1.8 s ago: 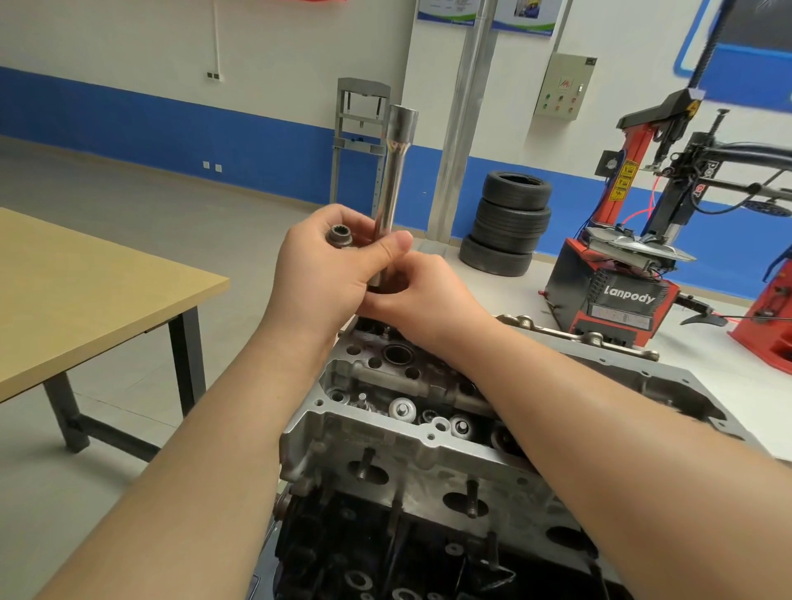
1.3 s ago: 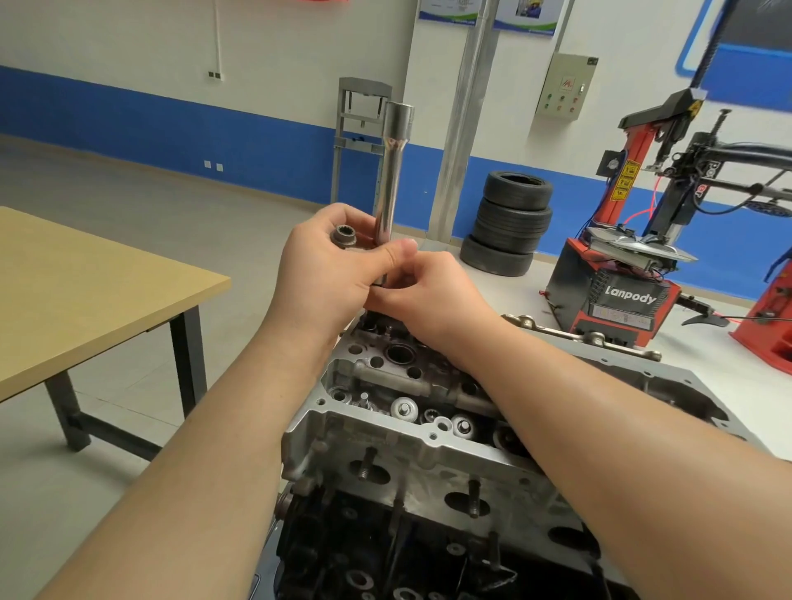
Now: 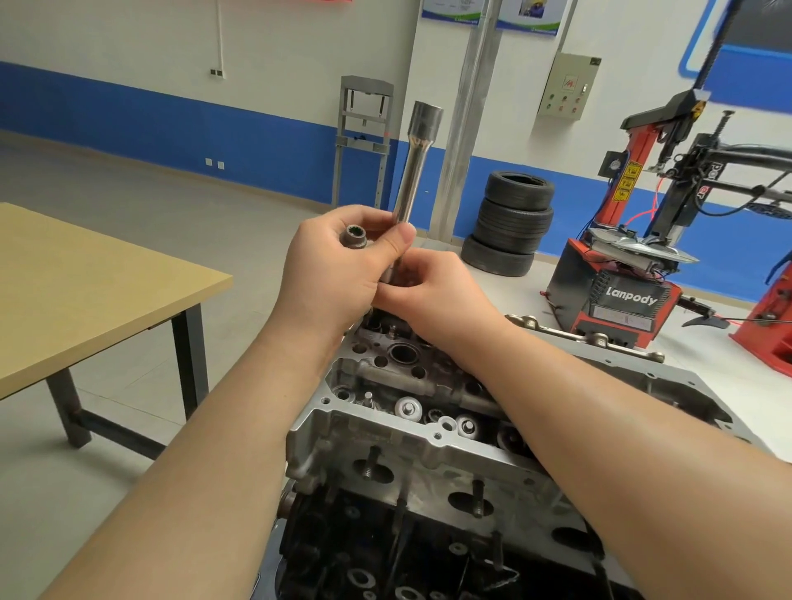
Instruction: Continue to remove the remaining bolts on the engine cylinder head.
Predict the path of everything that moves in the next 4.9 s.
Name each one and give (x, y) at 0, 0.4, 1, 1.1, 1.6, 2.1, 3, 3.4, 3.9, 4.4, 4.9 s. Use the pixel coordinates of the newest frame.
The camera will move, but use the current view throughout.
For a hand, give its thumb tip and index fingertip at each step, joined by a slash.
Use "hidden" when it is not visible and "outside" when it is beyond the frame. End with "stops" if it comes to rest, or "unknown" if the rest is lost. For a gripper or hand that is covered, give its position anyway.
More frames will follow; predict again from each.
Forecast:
chrome extension bar with socket bit: (401, 220) (395, 219) (390, 216) (387, 212) (400, 214) (401, 215) (405, 205) (406, 234) (472, 210) (455, 223) (489, 242)
long dark cylinder head bolt: (354, 239) (344, 237) (344, 235) (345, 236) (354, 237) (353, 237) (324, 226) (335, 239) (347, 254) (336, 268) (366, 270)
long dark cylinder head bolt: hidden hidden hidden hidden hidden hidden hidden (373, 322) (375, 281) (334, 249) (363, 250)
left hand: (407, 222)/(396, 219) (396, 225)/(392, 210) (406, 225)/(385, 217) (400, 217)/(386, 212) (400, 217)/(396, 214) (394, 213)/(395, 207) (360, 191)/(369, 211) (392, 250)/(380, 264) (399, 259)/(387, 261) (280, 152)/(322, 197) (411, 163)/(414, 208)
right hand: (363, 287)/(386, 298) (365, 288)/(370, 289) (358, 284)/(394, 299) (365, 284)/(387, 303) (370, 283)/(369, 295) (372, 284)/(374, 293) (375, 248)/(380, 271) (405, 238)/(398, 273) (460, 212)/(439, 240) (428, 234)/(429, 232) (458, 244)/(453, 256)

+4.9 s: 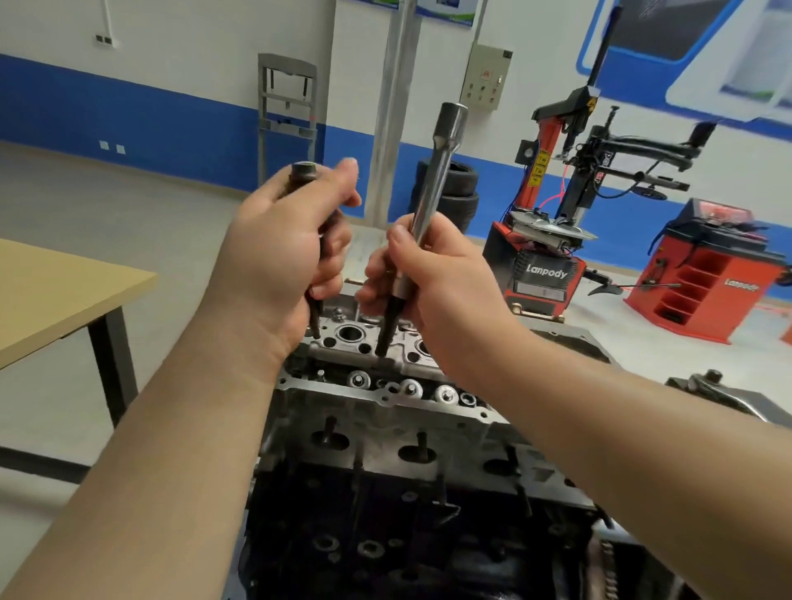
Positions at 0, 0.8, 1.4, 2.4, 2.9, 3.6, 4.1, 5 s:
chrome extension bar with socket bit: (418, 230) (410, 272) (404, 267) (407, 276) (412, 277) (413, 277) (412, 280) (421, 270)
long dark cylinder head bolt: (312, 260) (377, 240) (368, 237) (373, 255) (386, 268) stops
long dark cylinder head bolt: (308, 241) (401, 213) (391, 208) (398, 229) (411, 246) stops
ratchet wrench with red-black handle: (742, 403) (742, 403) (742, 403) (742, 403) (742, 403) outside outside (605, 127)
left hand: (346, 162)/(351, 202) (456, 201)/(440, 206) (430, 197)/(430, 208) (444, 221)/(445, 218) (460, 227)/(444, 220) (455, 229)/(439, 217) (455, 239)/(448, 222) (454, 238)/(449, 222)
right hand: (392, 233)/(389, 243) (379, 270)/(369, 244) (379, 297)/(372, 272) (416, 343)/(420, 299) (744, 362)/(744, 343) (717, 410)/(722, 423) (717, 133)/(680, 231) (458, 65)/(545, 164)

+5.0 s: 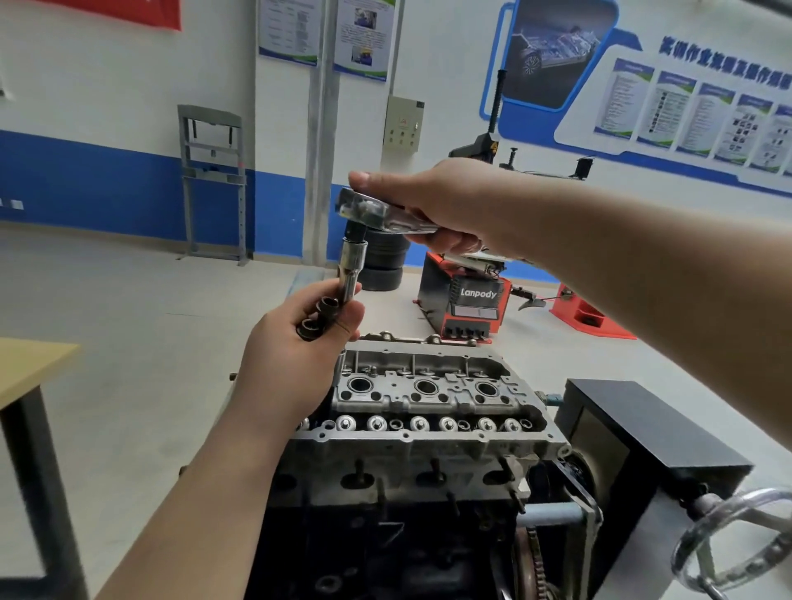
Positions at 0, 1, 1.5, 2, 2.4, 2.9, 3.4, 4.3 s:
long dark cylinder head bolt: (309, 329) (262, 324) outside hidden hidden outside hidden hidden
long dark cylinder head bolt: (327, 310) (262, 301) outside hidden hidden outside hidden hidden
ratchet wrench with red-black handle: (439, 228) (446, 239) hidden hidden hidden hidden hidden (400, 227)
left hand: (360, 299)/(358, 285) (313, 280)/(293, 275) outside unknown
right hand: (347, 177)/(417, 242) (380, 189)/(382, 207) outside unknown

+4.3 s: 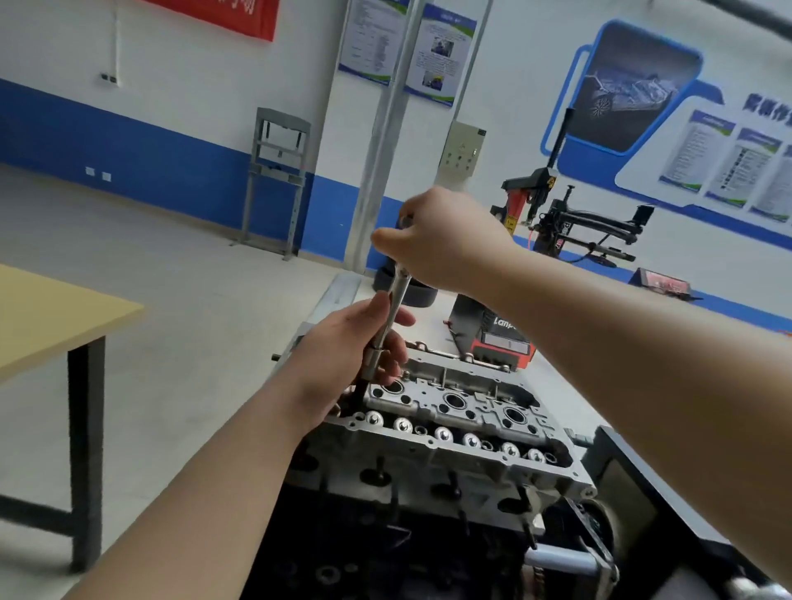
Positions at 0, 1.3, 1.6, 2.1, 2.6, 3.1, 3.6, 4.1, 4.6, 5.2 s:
chrome extension bar with socket bit: (385, 324) (373, 330) (373, 327) (372, 325) (368, 323) (370, 324) (367, 322) (367, 319) stops
ratchet wrench with red-black handle: (458, 241) (450, 243) (454, 242) (496, 251) (495, 248) (496, 247) (498, 249) (492, 252) (500, 254) (498, 260)
left hand: (387, 290)/(411, 324) (378, 291)/(396, 319) (375, 289)/(396, 312) (390, 290)/(405, 306) (382, 284)/(405, 306) (382, 286)/(404, 302) (387, 281)/(401, 313) (379, 276)/(396, 306) (385, 277)/(394, 310) (392, 279)/(382, 316)
right hand: (386, 229)/(414, 250) (360, 198)/(405, 227) (346, 208)/(390, 235) (343, 211)/(393, 235) (348, 206)/(390, 236) (362, 216)/(394, 233) (358, 212)/(396, 232) (359, 207)/(391, 227) (348, 205)/(388, 218) (376, 204)/(404, 220)

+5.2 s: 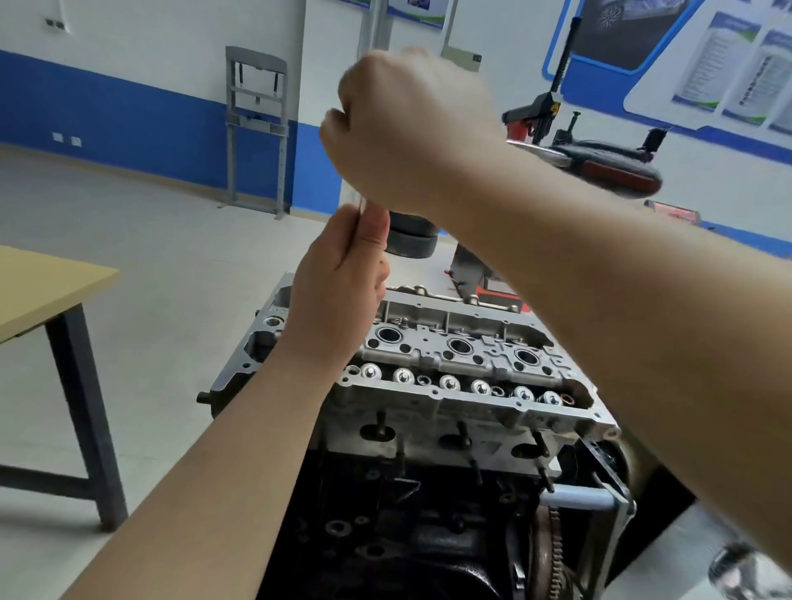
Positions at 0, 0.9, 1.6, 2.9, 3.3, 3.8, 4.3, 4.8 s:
chrome extension bar with socket bit: (358, 257) (375, 262) (376, 263) (375, 262) (368, 257) (362, 255) (368, 254) (374, 254)
ratchet wrench with red-black handle: (514, 148) (522, 116) (641, 265) hidden (614, 387) stops
left hand: (376, 206)/(369, 255) (394, 210)/(399, 251) (387, 209)/(398, 249) (381, 226)/(405, 232) (395, 235)/(395, 216) (365, 216)/(391, 192) (372, 223)/(390, 203) (377, 224)/(394, 205)
right hand: (347, 107)/(385, 126) (381, 87)/(435, 157) (580, 260)/(556, 236) (628, 342)/(618, 314) (369, 292)/(369, 260) (346, 297)/(341, 290) (351, 305)/(338, 296) (352, 305)/(343, 297)

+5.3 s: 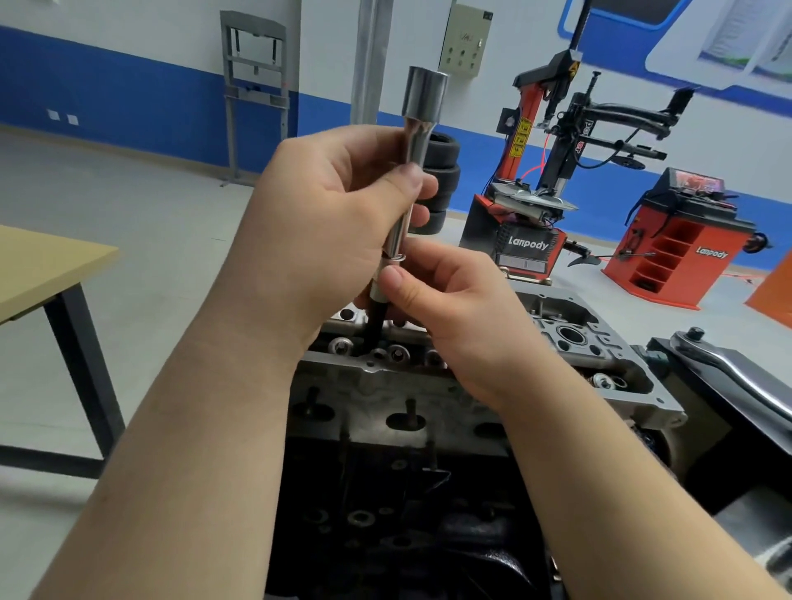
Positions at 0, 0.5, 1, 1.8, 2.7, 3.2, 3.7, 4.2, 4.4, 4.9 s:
left hand: (408, 169)/(429, 149) (412, 167)/(421, 142) (394, 186)/(409, 164) (432, 172)/(415, 144) (439, 191)/(419, 145) (427, 187)/(407, 145) (438, 177)/(431, 145) (422, 173)/(436, 140) (433, 189)/(426, 144) (443, 178)/(418, 146)
right hand: (382, 272)/(366, 259) (381, 275)/(372, 264) (357, 282)/(365, 273) (369, 277)/(374, 272) (361, 283)/(380, 279) (360, 280)/(386, 285) (367, 271)/(379, 275) (382, 264)/(371, 268) (358, 277)/(364, 271) (359, 280)/(379, 281)

